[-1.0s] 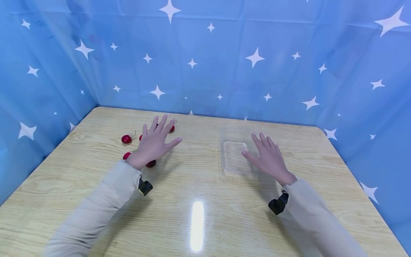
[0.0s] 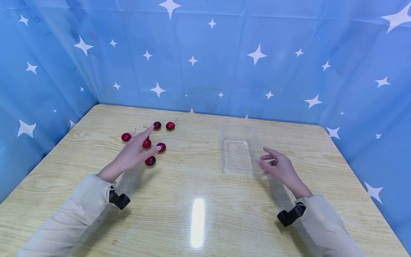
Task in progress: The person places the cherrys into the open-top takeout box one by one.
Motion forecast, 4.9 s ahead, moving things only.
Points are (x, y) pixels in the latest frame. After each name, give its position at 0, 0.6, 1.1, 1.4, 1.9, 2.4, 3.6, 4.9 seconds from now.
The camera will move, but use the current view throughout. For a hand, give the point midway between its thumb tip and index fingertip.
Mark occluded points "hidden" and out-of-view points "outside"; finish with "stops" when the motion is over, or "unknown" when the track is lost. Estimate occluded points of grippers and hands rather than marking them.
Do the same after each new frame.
left hand: (161, 136) (150, 140) (149, 142) (149, 144) (148, 148) (147, 151) (148, 156) (146, 161)

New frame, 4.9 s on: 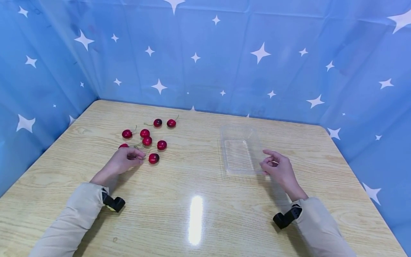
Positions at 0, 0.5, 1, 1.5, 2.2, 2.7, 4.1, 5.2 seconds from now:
red cherry: (153, 158) (152, 153) (154, 153) (152, 152) (157, 163) (174, 162) (213, 150) (239, 140)
left hand: (147, 159) (149, 159) (149, 156) (151, 153) (162, 152) (176, 153) (220, 140) (247, 130)

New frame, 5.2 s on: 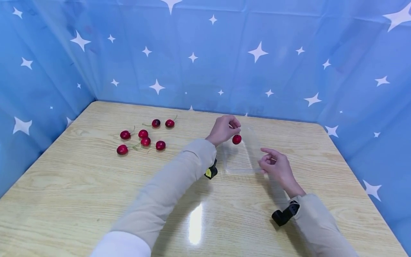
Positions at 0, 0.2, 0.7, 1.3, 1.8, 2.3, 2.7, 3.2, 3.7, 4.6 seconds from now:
red cherry: (237, 139) (236, 140) (241, 145) (242, 146) (246, 147) stops
left hand: (245, 129) (245, 131) (248, 136) (250, 136) (247, 133) (227, 138) (208, 146) (173, 136) (159, 144) (158, 151)

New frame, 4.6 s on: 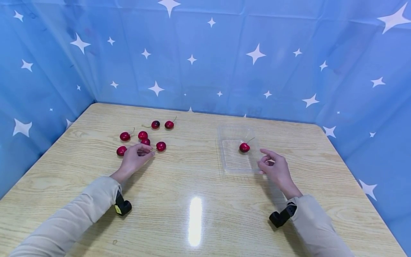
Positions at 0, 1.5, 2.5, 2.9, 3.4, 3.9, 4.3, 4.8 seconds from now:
red cherry: (161, 146) (162, 148) (163, 149) (174, 150) (194, 157) (207, 154) (219, 145) (239, 134)
left hand: (157, 152) (159, 152) (168, 144) (179, 141) (200, 148) (215, 147) (228, 138) (250, 125)

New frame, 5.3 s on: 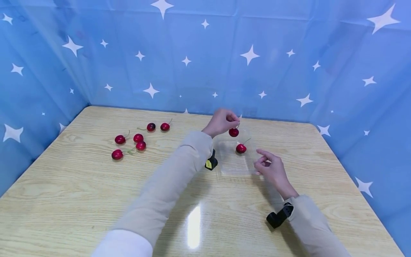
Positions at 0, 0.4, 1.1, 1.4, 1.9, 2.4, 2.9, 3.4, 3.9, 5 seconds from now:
red cherry: (234, 132) (232, 138) (233, 142) stops
left hand: (244, 123) (242, 130) (243, 135) (242, 135) (238, 128) (223, 125) (191, 136) (148, 131) (135, 141) (132, 152)

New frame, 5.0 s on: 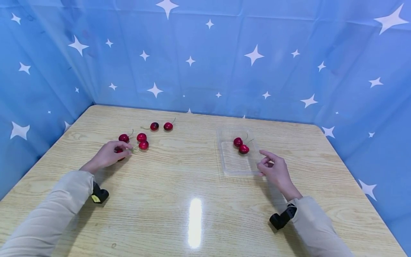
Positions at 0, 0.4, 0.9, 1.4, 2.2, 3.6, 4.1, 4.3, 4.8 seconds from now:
red cherry: (119, 154) (119, 158) (120, 158) (127, 155) (152, 153) (209, 145) (224, 134) (225, 133) (230, 136)
left hand: (136, 151) (134, 148) (133, 146) (137, 143) (162, 140) (222, 134) (232, 124) (234, 123) (242, 128)

